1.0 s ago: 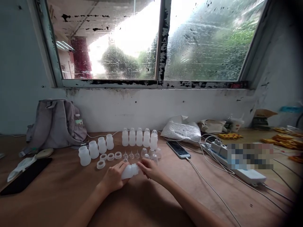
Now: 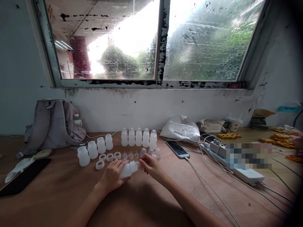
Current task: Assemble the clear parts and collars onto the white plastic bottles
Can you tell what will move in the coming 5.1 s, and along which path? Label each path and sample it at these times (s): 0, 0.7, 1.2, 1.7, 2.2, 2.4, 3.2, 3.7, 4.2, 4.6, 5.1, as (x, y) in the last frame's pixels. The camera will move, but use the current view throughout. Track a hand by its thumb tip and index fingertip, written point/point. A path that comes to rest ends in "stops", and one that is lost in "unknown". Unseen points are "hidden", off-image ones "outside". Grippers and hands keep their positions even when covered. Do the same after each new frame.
white plastic bottle: (125, 171) (125, 168) (118, 143) (117, 141) stops
white collar ring: (134, 166) (139, 165) (140, 168) (139, 174) (138, 175) (135, 176) (124, 174) (109, 164) stops
clear silicone nipple: (138, 164) (141, 163) (141, 165) (139, 171) (138, 172) (136, 173) (129, 173) (134, 169) (131, 166) (130, 163) (131, 162)
left hand: (129, 176)/(129, 162) (128, 171)/(126, 156) (119, 137)/(117, 131) (119, 135)/(118, 134) (121, 141)/(121, 136) (124, 168)/(128, 163) (126, 178)/(126, 169) (112, 165)/(111, 159) (111, 167)/(109, 158) (113, 166)/(111, 156) (111, 164)/(107, 155)
right hand: (140, 160)/(142, 163) (143, 160)/(140, 161) (143, 162)/(140, 162) (136, 173)/(136, 167) (137, 171)/(137, 172) (136, 172)/(136, 174) (135, 174)/(129, 171) (138, 169)/(134, 161) (137, 171)/(132, 170) (134, 172)/(131, 164) (135, 172)/(130, 166)

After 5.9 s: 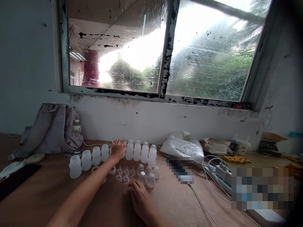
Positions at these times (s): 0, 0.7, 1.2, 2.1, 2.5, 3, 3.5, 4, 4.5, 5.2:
white plastic bottle: (123, 150) (119, 196) (124, 195) (118, 195) (117, 195) (117, 194) (116, 190) (117, 190) (126, 197) (119, 196)
white collar ring: hidden (120, 182) (131, 184) (132, 180) (132, 181) (129, 182) (127, 178) (127, 178) (137, 186) (132, 177)
clear silicone nipple: hidden hidden hidden (138, 176) (137, 177) (133, 177) (131, 173) (132, 172) (141, 182) (137, 171)
clear dome cap: (122, 149) (121, 176) (134, 180) (138, 175) (136, 175) (149, 163) (160, 174) (159, 178) stops
left hand: (126, 144)/(127, 139) (121, 188)/(118, 174) (128, 206)/(129, 185) (113, 193)/(123, 204) (112, 192)/(121, 202) (115, 201)/(121, 199) (115, 196)/(121, 194) (117, 196)/(122, 194) (128, 212)/(128, 201) (117, 197)/(127, 204)
right hand: (133, 189)/(128, 187) (135, 184)/(130, 180) (130, 189)/(131, 178) (138, 179)/(133, 172) (137, 181)/(131, 172) (150, 164)/(145, 163) (162, 180)/(162, 173) (157, 182)/(160, 172) (132, 182)/(136, 187) (141, 173)/(138, 180)

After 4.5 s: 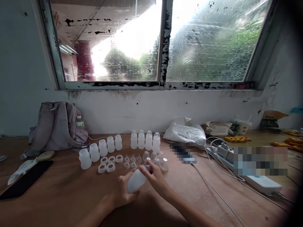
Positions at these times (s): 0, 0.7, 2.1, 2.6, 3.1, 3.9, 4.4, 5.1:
white plastic bottle: (136, 181) (130, 181) (133, 172) (128, 141) (125, 142) stops
white collar ring: (144, 170) (139, 163) (145, 165) (142, 173) (141, 177) (138, 179) (132, 183) (127, 181)
clear silicone nipple: (148, 167) (144, 157) (148, 162) (144, 171) (142, 174) (139, 177) (134, 181) (138, 168)
left hand: (139, 192)/(137, 184) (127, 181)/(137, 186) (136, 176)/(131, 158) (131, 137)/(129, 133) (127, 138)/(125, 135) (135, 183)/(137, 174) (134, 186)/(135, 179) (130, 185)/(128, 181)
right hand: (140, 167)/(143, 171) (147, 159)/(145, 165) (151, 162)/(149, 162) (146, 169)/(143, 171) (141, 178)/(141, 173) (138, 178)/(141, 178) (134, 185)/(138, 183) (144, 167)/(141, 168)

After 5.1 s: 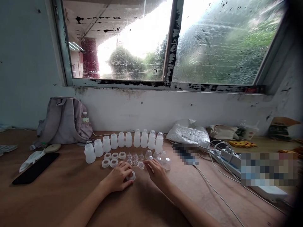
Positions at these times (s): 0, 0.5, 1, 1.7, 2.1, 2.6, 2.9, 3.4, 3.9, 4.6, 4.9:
white plastic bottle: (137, 139) (137, 139) (137, 139) (137, 139) (137, 139) (137, 139) (137, 139) (137, 139) (137, 140) (136, 177) (137, 183)
white collar ring: (131, 177) (121, 162) stops
clear dome cap: (137, 131) (137, 131) (137, 131) (137, 131) (137, 131) (137, 131) (137, 131) (137, 131) (141, 141) (149, 167) (152, 167)
left hand: (133, 180)/(131, 177) (123, 165)/(122, 160) (123, 166)/(123, 158) (123, 164)/(124, 157) (123, 165)/(120, 153) (118, 164)/(117, 154) (120, 164)/(118, 153) (123, 166)/(121, 154) (127, 167)/(129, 158) (140, 184)/(138, 180) (141, 184)/(142, 186)
right hand: (147, 164)/(144, 165) (145, 155)/(143, 157) (146, 158)/(143, 160) (145, 158)/(142, 159) (144, 158)/(142, 158) (145, 157)/(143, 159) (146, 157)/(143, 158) (144, 145)/(141, 142) (137, 136)/(137, 133) (148, 163)/(148, 167) (152, 161)/(156, 171)

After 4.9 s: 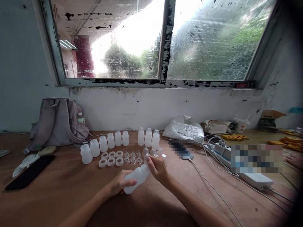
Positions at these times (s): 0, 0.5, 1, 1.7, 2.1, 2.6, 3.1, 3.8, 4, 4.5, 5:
white plastic bottle: (134, 180) (134, 179) (127, 170) (129, 168) (130, 168) (131, 183) (128, 174) (130, 175) (129, 167) (131, 170) (133, 147)
white collar ring: (145, 170) (146, 168) (135, 158) (134, 155) (137, 159) (141, 167) (138, 161) (143, 157) (145, 156) (142, 165) (142, 169)
clear silicone nipple: hidden (150, 164) (139, 152) (136, 149) (140, 156) (144, 162) (142, 157) (146, 154) (148, 154) (144, 162) (144, 165)
clear dome cap: (148, 164) (152, 159) (163, 142) (166, 152) stops
left hand: (137, 181)/(139, 183) (134, 174)/(138, 186) (125, 163)/(132, 174) (129, 165)/(134, 169) (134, 174)/(130, 165) (131, 170)/(139, 185) (124, 160)/(134, 177) (131, 167)/(134, 177) (128, 162)/(132, 169) (134, 177)/(129, 158) (134, 143)/(135, 138)
right hand: (147, 159)/(152, 167) (150, 157)/(154, 167) (167, 140)/(168, 138) (166, 147)/(167, 145) (138, 162)/(138, 160) (139, 160)/(140, 165) (144, 154)/(144, 158) (149, 152)/(148, 153) (151, 151)/(151, 153) (144, 160)/(145, 162) (144, 163)/(144, 165)

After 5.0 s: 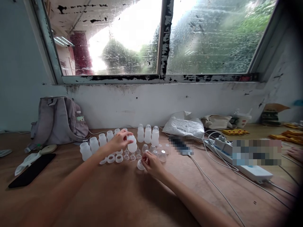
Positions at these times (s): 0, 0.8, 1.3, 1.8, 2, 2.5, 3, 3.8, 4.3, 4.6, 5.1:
white plastic bottle: (132, 144) (132, 135) stops
white bottle with collar and nipple: (141, 134) (141, 134) (141, 134) (141, 134) (141, 134) (141, 134) (141, 134) (138, 137) (132, 169) (130, 182) (114, 179)
white collar ring: (141, 165) (139, 168) (138, 169) (133, 172) (127, 172) (100, 170) hidden hidden (98, 168) stops
clear silicone nipple: (143, 162) (139, 166) (138, 165) (135, 170) (136, 163) (126, 163) stops
clear dome cap: (141, 126) (141, 126) (141, 126) (141, 126) (141, 126) (141, 126) (141, 126) (142, 145) (144, 164) (143, 176) (164, 157)
left hand: (133, 140)/(134, 136) (133, 129)/(133, 127) (131, 155)/(136, 151) (137, 174)/(138, 166) (129, 177)/(129, 167) (101, 173)/(102, 165) (109, 161)/(115, 152) (115, 162)/(121, 154) (133, 174)/(135, 163) (128, 191)/(131, 176) (113, 184)/(114, 172)
right hand: (143, 160)/(143, 162) (138, 169)/(137, 164) (137, 166)/(137, 167) (136, 166)/(135, 168) (137, 164)/(134, 163) (129, 165)/(128, 161) (127, 162)/(127, 156) (138, 134)/(137, 129) (138, 172)/(135, 162) (138, 187)/(135, 175) (164, 161)/(161, 154)

